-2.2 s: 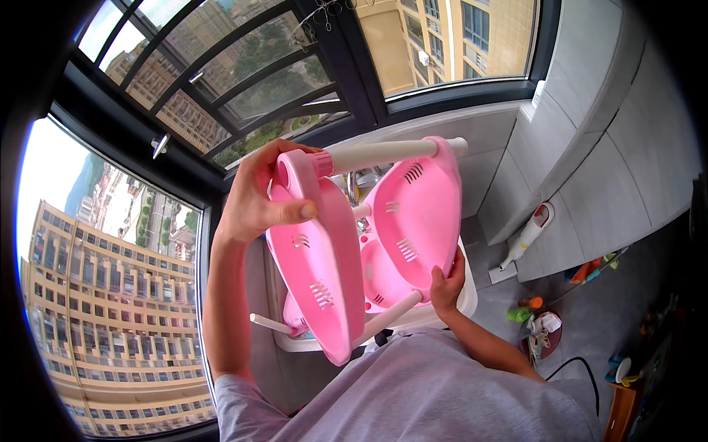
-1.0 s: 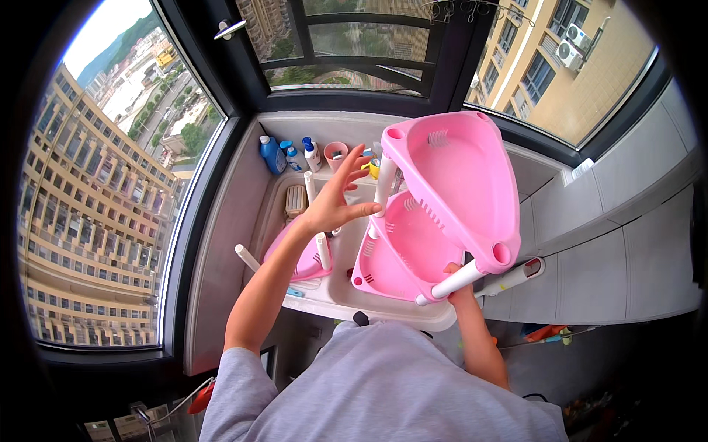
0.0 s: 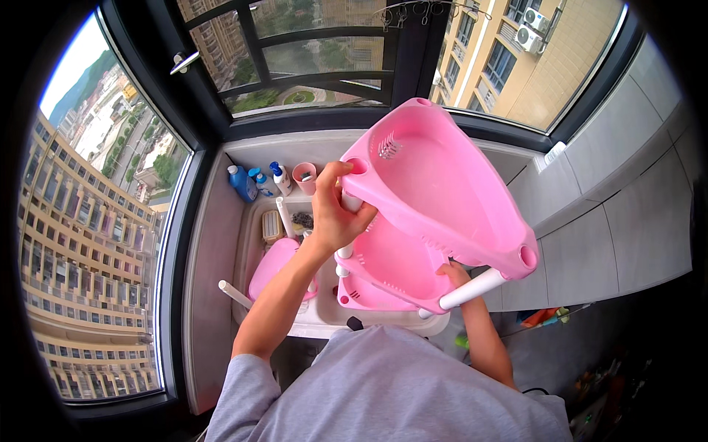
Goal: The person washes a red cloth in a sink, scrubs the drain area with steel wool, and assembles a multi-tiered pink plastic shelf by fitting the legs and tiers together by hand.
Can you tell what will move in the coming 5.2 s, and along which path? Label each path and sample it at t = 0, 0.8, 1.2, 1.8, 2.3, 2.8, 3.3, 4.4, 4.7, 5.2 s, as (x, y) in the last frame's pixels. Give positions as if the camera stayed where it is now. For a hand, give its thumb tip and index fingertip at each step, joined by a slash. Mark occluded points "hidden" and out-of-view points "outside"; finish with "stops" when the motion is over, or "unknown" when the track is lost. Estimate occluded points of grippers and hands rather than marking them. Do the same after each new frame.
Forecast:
two-tier pink plastic shelf: (429, 212) (440, 237) (447, 242) (448, 243) (448, 240) (446, 244) (440, 245) (430, 260) (439, 265) (442, 268)
left hand: (377, 200)/(347, 166) (391, 250)/(358, 212) (393, 223)/(398, 223) (386, 229)/(390, 226) (386, 228)/(395, 225) (384, 236)/(394, 231) (377, 237)/(385, 230) (398, 179)/(409, 198) (350, 247)/(371, 253) (367, 277)/(374, 269)
right hand: (441, 271)/(438, 269) (505, 273)/(485, 258) (502, 286)/(487, 273) (498, 295)/(484, 278) (488, 303)/(479, 288) (489, 310)/(480, 290) (503, 302)/(487, 280) (508, 233)/(493, 233) (512, 253)/(496, 251) (513, 264)/(496, 255)

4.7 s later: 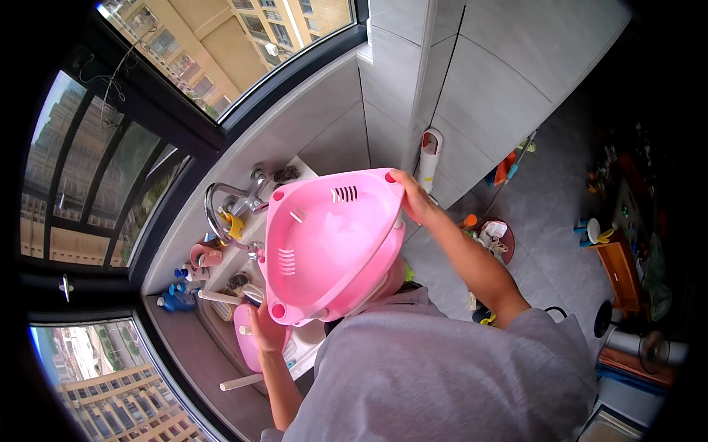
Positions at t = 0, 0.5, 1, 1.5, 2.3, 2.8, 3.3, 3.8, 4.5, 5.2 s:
two-tier pink plastic shelf: (332, 245) (341, 242) (339, 241) (353, 241) (327, 249) (326, 251) (337, 245) (349, 239) (357, 229) (421, 163)
left hand: (251, 300)/(277, 281) (286, 307)/(293, 290) (287, 305)/(297, 288) (253, 298)/(273, 270) (233, 238)/(251, 232) (233, 242)/(239, 228) (245, 229)/(256, 222) (265, 240)/(275, 211) (295, 231)/(292, 217) (340, 237)/(336, 239)
right hand: (395, 169)/(380, 178) (409, 175)/(388, 179) (414, 180)/(396, 179) (342, 121)/(321, 145) (337, 170)/(322, 184) (335, 172)/(320, 183) (343, 173)/(330, 158) (370, 180)/(354, 159) (416, 179)/(401, 177) (483, 178)/(469, 164)

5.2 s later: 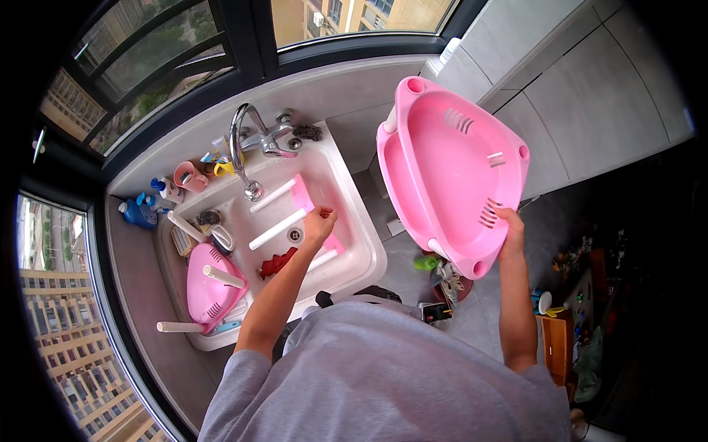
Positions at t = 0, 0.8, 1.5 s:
two-tier pink plastic shelf: (451, 177) (443, 177) (424, 173)
left hand: (334, 214)/(328, 214) (331, 222)/(311, 221) (393, 191)/(367, 155)
right hand: (500, 211)/(490, 196) (505, 201)/(484, 191) (490, 200)/(467, 191)

